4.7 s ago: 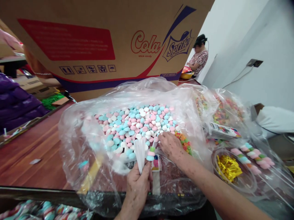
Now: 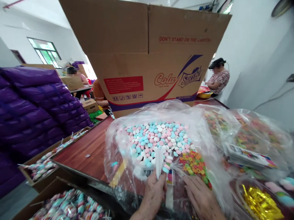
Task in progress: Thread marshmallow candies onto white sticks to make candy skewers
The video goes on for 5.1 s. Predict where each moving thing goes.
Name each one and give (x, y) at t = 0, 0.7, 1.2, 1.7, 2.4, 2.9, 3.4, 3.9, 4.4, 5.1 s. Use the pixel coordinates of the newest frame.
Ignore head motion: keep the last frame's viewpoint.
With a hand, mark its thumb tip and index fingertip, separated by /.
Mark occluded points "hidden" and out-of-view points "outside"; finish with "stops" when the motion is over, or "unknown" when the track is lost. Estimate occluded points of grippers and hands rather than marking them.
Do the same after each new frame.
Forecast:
bundle of white sticks: (159, 162) (157, 161) (156, 162) (157, 163) (157, 163) (158, 163) (157, 163) (158, 163) (158, 163) (165, 166)
marshmallow skewer stick: (168, 164) (166, 164) (166, 164) (167, 164) (167, 164) (167, 164) (167, 165) (168, 165) (168, 165) (173, 167)
green ring candy: (168, 163) (166, 162) (167, 163) (168, 163) (168, 163) (168, 163) (168, 164) (169, 163) (169, 164) (174, 168)
pink and white marshmallow: (169, 159) (168, 157) (168, 159) (169, 158) (169, 158) (169, 158) (169, 158) (170, 159) (170, 159) (176, 163)
right hand: (189, 188)/(182, 180) (190, 185)/(181, 180) (190, 183)/(181, 177) (191, 157)/(186, 158) (183, 158)/(178, 156) (185, 162)/(179, 158) (179, 152)/(179, 152) (183, 152)/(180, 152) (182, 161)/(179, 162) (180, 151)/(179, 151)

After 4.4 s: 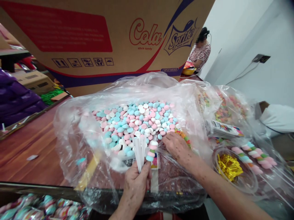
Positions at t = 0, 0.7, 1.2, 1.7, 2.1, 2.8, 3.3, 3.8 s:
bundle of white sticks: (140, 152) (148, 153) (146, 152) (137, 153) stops
marshmallow skewer stick: (152, 152) (157, 154) (155, 155) (149, 151) stops
green ring candy: (152, 151) (158, 153) (155, 154) (150, 151) stops
pink and white marshmallow: (153, 145) (160, 147) (156, 151) (151, 145) stops
orange ring candy: (166, 135) (165, 137) (157, 146) (152, 140) stops
left hand: (150, 161)/(149, 173) (152, 163)/(154, 169) (152, 162)/(150, 173) stops
right hand: (166, 143)/(163, 145) (165, 137)/(165, 135) (162, 152)/(152, 144) (164, 133)/(160, 134) (164, 139)/(157, 139) (164, 140)/(161, 140) (164, 141)/(162, 139) (161, 141)/(159, 145)

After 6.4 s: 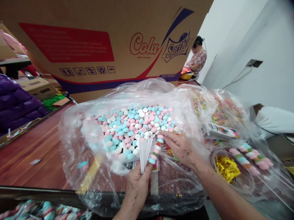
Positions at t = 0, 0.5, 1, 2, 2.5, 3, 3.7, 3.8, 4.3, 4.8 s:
bundle of white sticks: hidden (146, 155) (142, 154) (145, 150) (143, 149) (142, 148) (130, 155) (127, 155) (140, 156) (130, 156)
marshmallow skewer stick: (156, 152) (156, 153) (153, 154) (160, 149) (211, 146) (248, 149) (248, 158) stops
single white stick: hidden hidden hidden hidden hidden hidden hidden hidden (154, 148) (143, 155)
pink and white marshmallow: hidden (157, 150) (155, 152) (164, 146) (212, 143) hidden hidden hidden hidden hidden
orange ring candy: hidden (158, 146) (155, 148) (189, 142) (214, 138) hidden hidden hidden hidden hidden
pink and blue marshmallow: (160, 139) (158, 141) (157, 144) (167, 139) (215, 132) hidden hidden hidden hidden hidden
right hand: (165, 138)/(157, 134) (162, 142)/(155, 138) (160, 149)/(152, 141) (169, 145)/(163, 134) (212, 141)/(209, 130) (251, 147)/(247, 143) (142, 191)/(142, 162) (141, 183)/(143, 157) (150, 156)/(151, 164) (153, 137)/(150, 138)

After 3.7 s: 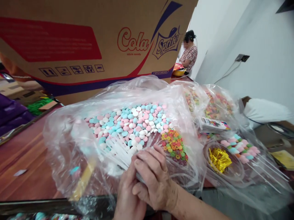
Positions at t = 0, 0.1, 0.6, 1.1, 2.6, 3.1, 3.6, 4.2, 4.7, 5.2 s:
bundle of white sticks: (123, 157) (120, 157) (135, 157) (125, 157) (133, 157) stops
single white stick: hidden hidden (149, 147) (138, 155) (146, 154) stops
left hand: (140, 157)/(143, 155) (138, 158)/(140, 156) (149, 162)/(153, 180) (140, 161)/(142, 163) (145, 161)/(146, 168) stops
right hand: (136, 192)/(135, 163) (135, 184)/(136, 158) (145, 155)/(146, 163) (148, 136)/(145, 137) (160, 142)/(159, 143) (161, 140)/(154, 137) unknown

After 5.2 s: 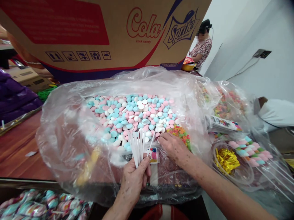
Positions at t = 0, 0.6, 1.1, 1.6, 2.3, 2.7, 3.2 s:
bundle of white sticks: (137, 149) (142, 149) (147, 149) (146, 149) (145, 150) (144, 150) (141, 150)
single white stick: (150, 146) (153, 148) (156, 148) (156, 148) (154, 148) (152, 151) (149, 153)
pale pink and white marshmallow: (162, 138) (164, 134) (165, 131) (165, 131) (160, 134) (155, 141) (151, 147)
left hand: (149, 156)/(149, 161) (151, 157)/(152, 163) (154, 157)/(153, 163) (154, 157)/(152, 168) (152, 158)/(152, 164) (152, 158)/(151, 159) (149, 156)/(149, 156)
right hand: (163, 143)/(159, 144) (164, 135)/(164, 134) (166, 131)/(166, 129) (165, 130)/(165, 128) (163, 137)/(156, 133) (158, 142)/(151, 136) (172, 131)/(167, 130)

